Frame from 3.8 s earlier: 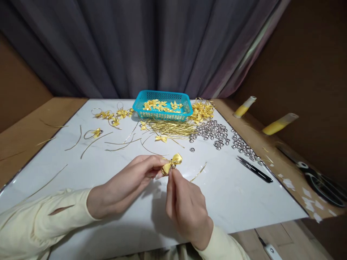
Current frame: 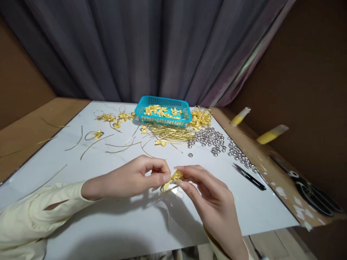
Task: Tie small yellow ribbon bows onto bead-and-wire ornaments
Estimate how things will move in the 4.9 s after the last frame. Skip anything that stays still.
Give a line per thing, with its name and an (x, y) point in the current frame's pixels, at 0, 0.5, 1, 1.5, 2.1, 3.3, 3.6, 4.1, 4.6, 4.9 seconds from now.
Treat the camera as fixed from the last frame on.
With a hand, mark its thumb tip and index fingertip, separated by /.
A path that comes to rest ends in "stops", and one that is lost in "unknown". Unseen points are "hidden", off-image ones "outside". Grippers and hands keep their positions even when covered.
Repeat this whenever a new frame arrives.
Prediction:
yellow ribbon bow with bead-and-wire ornament: (173, 181) (175, 181) (175, 186) (175, 194) (174, 187) (179, 186) (179, 187) (174, 172) (177, 179) (173, 173)
left hand: (172, 177)/(164, 186) (174, 180)/(164, 188) (174, 184)/(159, 196) (176, 186)/(162, 203) (175, 187)/(163, 200) (177, 187)/(171, 201) (177, 189)/(170, 203) (173, 172)/(165, 186) (174, 180)/(167, 195) (173, 174)/(164, 186)
right hand: (181, 183)/(176, 173) (183, 185)/(180, 180) (182, 188)/(181, 181) (185, 195)/(182, 185) (185, 181)/(188, 173) (182, 193)/(180, 214) (183, 195)/(180, 216) (175, 190)/(168, 196) (178, 188)/(173, 201) (202, 182)/(196, 188)

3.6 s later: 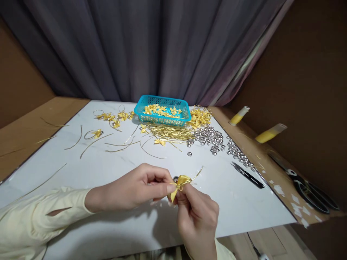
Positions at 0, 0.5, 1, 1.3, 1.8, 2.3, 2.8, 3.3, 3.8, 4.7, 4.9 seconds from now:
yellow ribbon bow with bead-and-wire ornament: (178, 186) (174, 171) (176, 178) (173, 172) (170, 192) (170, 184) (172, 189) (171, 196) (171, 190) stops
left hand: (176, 187)/(169, 201) (172, 170)/(164, 185) (173, 178)/(166, 193) (172, 173)/(163, 185) (174, 184)/(161, 193) (172, 177)/(159, 185) (173, 186)/(165, 197) (172, 192)/(162, 203) (171, 184)/(160, 194) (168, 184)/(165, 190) (172, 190)/(170, 193)
right hand: (183, 193)/(179, 214) (174, 188)/(168, 194) (177, 186)/(172, 200) (201, 180)/(195, 186) (173, 171)/(188, 191) (177, 166)/(184, 181) (196, 148)/(201, 167) (237, 125)/(229, 146) (173, 193)/(177, 181) (180, 186)/(175, 187) (182, 187)/(179, 181)

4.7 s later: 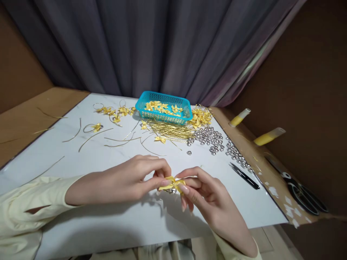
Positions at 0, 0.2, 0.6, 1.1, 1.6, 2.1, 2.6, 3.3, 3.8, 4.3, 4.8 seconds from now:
yellow ribbon bow with bead-and-wire ornament: (172, 185) (174, 185) (171, 186) (169, 189) (171, 188) (171, 184) (170, 180) (169, 169) (170, 170) (173, 174) (171, 173)
left hand: (170, 180)/(166, 186) (173, 186)/(170, 189) (169, 181)/(167, 188) (169, 184)/(164, 193) (172, 182)/(166, 194) (171, 180)/(165, 190) (171, 175)/(167, 185) (169, 166)/(169, 173) (168, 170)/(171, 174) (171, 175)/(173, 180) (169, 173)/(171, 179)
right hand: (181, 183)/(176, 183) (182, 184)/(180, 178) (178, 183)/(180, 177) (188, 190)/(191, 203) (178, 188)/(186, 194) (207, 182)/(203, 182) (207, 168)/(206, 167) (199, 169)/(199, 167) (171, 179)/(168, 185) (172, 180)/(170, 191) (179, 183)/(179, 178)

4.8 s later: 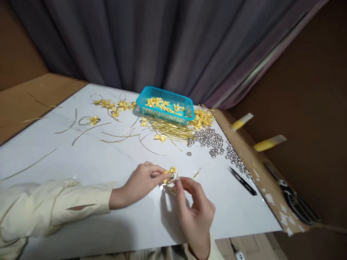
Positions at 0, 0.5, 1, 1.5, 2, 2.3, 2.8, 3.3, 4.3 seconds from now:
yellow ribbon bow with bead-and-wire ornament: (170, 174) (170, 173) (172, 183) (171, 176) (172, 178) (173, 186) (173, 179) (171, 172) (171, 170)
left hand: (168, 174)/(169, 181) (167, 174)/(167, 179) (168, 183)/(167, 192) (168, 177)/(169, 182) (169, 179)/(169, 184) (167, 187)/(170, 193) (169, 181)/(170, 185) (167, 173)/(166, 178) (168, 169)/(169, 175)
right hand: (178, 186)/(178, 180) (174, 183)/(179, 175) (181, 176)/(175, 177) (185, 189)/(181, 200) (182, 188)/(178, 197) (182, 176)/(178, 183) (183, 193)/(181, 201) (183, 184)/(185, 188) (171, 181)/(166, 185)

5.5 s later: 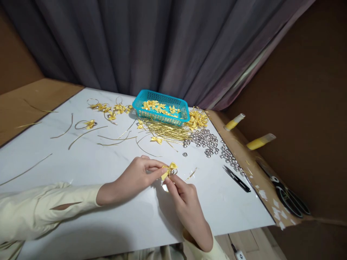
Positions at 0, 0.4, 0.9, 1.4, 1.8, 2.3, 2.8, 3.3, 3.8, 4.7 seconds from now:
yellow ribbon bow with bead-and-wire ornament: (169, 170) (168, 166) (166, 168) (164, 165) (164, 166) (164, 167) (162, 163) (165, 170) (165, 173) (169, 178)
left hand: (165, 169)/(171, 175) (161, 164)/(167, 168) (158, 166)/(164, 168) (158, 164)/(162, 163) (160, 163)/(161, 171) (163, 165)/(162, 169) (161, 162)/(161, 165) (164, 170)/(163, 174) (164, 172)/(163, 176) (164, 179)/(161, 185)
right hand: (168, 179)/(166, 192) (171, 181)/(172, 176) (182, 171)/(177, 176) (177, 171)/(172, 178) (187, 188)/(184, 179) (199, 217)/(185, 186) (190, 191)/(180, 195) (171, 194)/(165, 196) (159, 183)/(155, 186) (161, 181)/(163, 208)

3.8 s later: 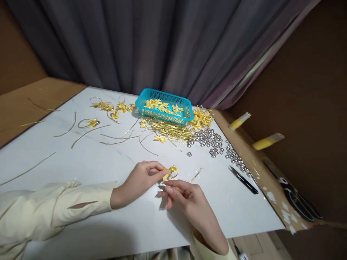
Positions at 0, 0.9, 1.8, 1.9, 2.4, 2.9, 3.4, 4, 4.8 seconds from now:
left hand: (169, 172)/(168, 177) (169, 180)/(166, 186) (168, 172)/(168, 174) (168, 172)/(168, 175) (167, 178)/(170, 182) (169, 179)/(168, 183) (169, 173)/(166, 177) (172, 175)/(171, 179) (173, 174)/(171, 177)
right hand: (165, 184)/(160, 187) (166, 182)/(169, 209) (169, 185)/(174, 173) (174, 182)/(180, 168) (179, 178)/(176, 174) (179, 179)/(175, 182) (164, 186)/(174, 187) (171, 181)/(167, 192) (173, 183)/(172, 191)

